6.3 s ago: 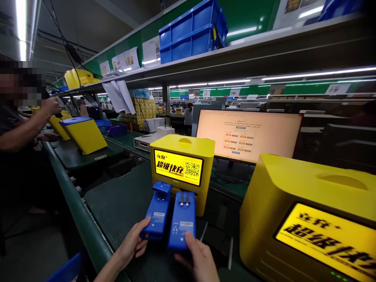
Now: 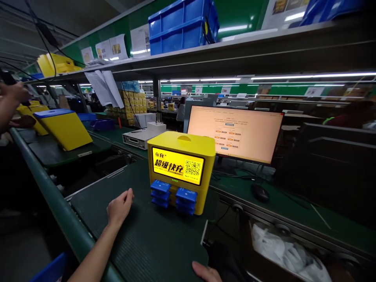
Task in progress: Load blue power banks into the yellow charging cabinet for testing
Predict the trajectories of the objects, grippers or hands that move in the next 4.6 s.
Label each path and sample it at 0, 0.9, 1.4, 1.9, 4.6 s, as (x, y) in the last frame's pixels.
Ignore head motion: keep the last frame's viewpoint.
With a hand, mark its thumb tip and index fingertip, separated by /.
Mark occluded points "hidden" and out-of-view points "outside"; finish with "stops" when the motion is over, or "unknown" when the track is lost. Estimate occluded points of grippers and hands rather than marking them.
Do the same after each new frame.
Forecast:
yellow charging cabinet: (181, 172) (181, 172) (278, 205) (270, 201) (272, 204)
dark green conveyor pallet: hidden (266, 253) (296, 270) stops
left hand: (132, 191)/(132, 199) (180, 218)/(180, 224) (235, 226)/(218, 206) (239, 226)/(218, 202) (240, 223)/(219, 198)

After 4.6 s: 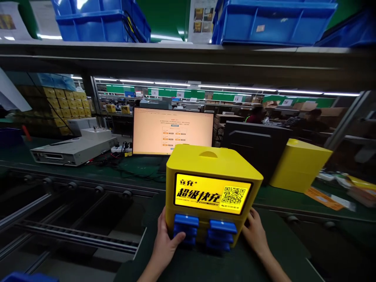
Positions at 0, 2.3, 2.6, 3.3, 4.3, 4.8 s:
yellow charging cabinet: (210, 196) (225, 201) (223, 199) (214, 195) stops
left hand: (181, 229)/(165, 207) (188, 235)/(171, 209) (188, 233)/(171, 209) (186, 227)/(171, 206) (183, 230)/(171, 208) (184, 230)/(171, 207)

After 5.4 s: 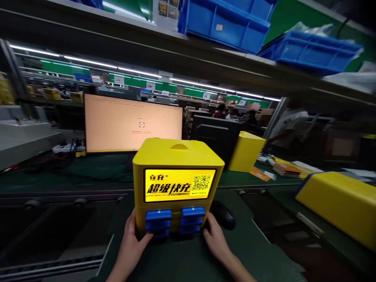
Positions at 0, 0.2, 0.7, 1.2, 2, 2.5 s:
yellow charging cabinet: (176, 188) (173, 189) (168, 190) (169, 189) (171, 190) (174, 189)

